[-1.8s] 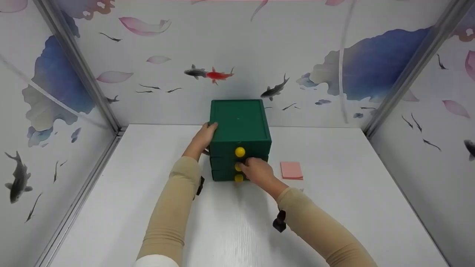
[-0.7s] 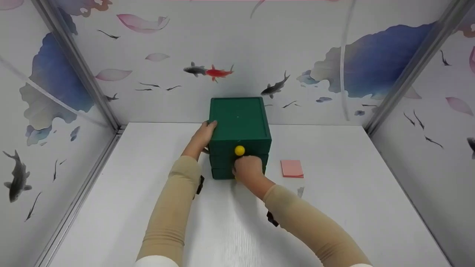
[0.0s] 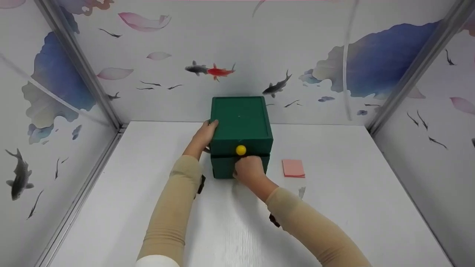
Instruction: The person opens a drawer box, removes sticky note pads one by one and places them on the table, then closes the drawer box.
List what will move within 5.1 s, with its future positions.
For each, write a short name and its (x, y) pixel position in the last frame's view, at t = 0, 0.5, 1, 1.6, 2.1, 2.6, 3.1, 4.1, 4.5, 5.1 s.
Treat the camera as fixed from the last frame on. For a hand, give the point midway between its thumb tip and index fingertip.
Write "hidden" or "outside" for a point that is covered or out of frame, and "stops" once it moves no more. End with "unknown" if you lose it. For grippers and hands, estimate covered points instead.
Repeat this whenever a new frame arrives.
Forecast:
green drawer with yellow knob: (238, 162) (239, 164) (239, 164) (240, 164) (240, 164) (241, 166) (242, 169) (242, 176) (242, 178) (243, 182)
right hand: (246, 174) (248, 178) (244, 177) (243, 174) (242, 177) (242, 182) (243, 189) (245, 200) (245, 204) (246, 210)

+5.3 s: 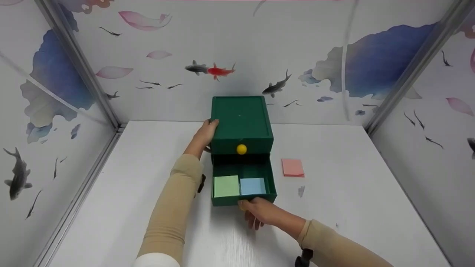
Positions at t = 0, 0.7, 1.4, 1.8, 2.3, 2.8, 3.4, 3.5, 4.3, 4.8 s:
blue sticky note pad: (253, 186) (253, 186) (253, 186) (253, 186) (253, 186) (253, 186) (253, 186) (253, 186) (253, 197) (252, 198)
right hand: (247, 212) (245, 220) (248, 222) (253, 224) (256, 208) (254, 187) (251, 188) (251, 188) (256, 192) (259, 194)

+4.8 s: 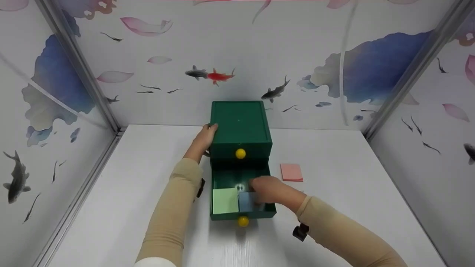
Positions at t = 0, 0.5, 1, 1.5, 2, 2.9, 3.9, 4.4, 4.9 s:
blue sticky note pad: (251, 202) (250, 201) (253, 195) (260, 186) (277, 182) (293, 186) (311, 189) (315, 187) (316, 181)
right hand: (258, 198) (259, 198) (260, 190) (268, 183) (283, 178) (298, 180) (317, 186) (322, 184) (323, 175)

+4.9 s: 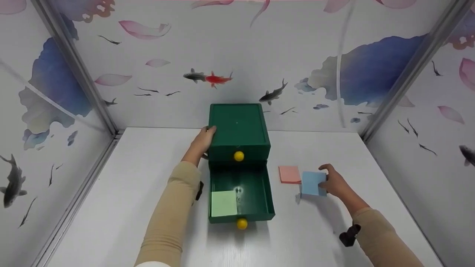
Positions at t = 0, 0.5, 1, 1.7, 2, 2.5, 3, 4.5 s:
blue sticky note pad: (314, 183) (316, 179) (316, 176) (313, 174) stops

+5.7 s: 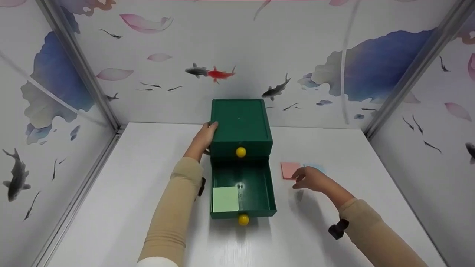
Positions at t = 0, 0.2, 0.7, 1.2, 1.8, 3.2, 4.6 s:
right hand: (295, 183) (292, 185) (282, 187) (266, 186) (249, 185) (233, 188) (232, 187)

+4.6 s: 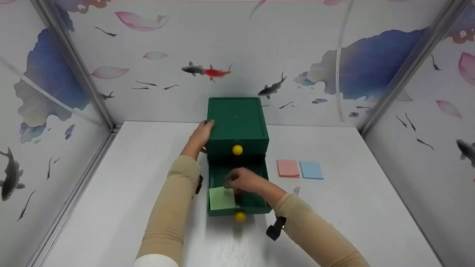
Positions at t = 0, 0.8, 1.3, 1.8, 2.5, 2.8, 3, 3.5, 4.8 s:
light green sticky note pad: (222, 198) (222, 197) (230, 193) (241, 182) (260, 179) (271, 178) (277, 178) (288, 181) (293, 190)
right hand: (229, 184) (231, 194) (238, 186) (248, 176) (269, 171) (280, 170) (286, 170) (297, 175) (302, 185)

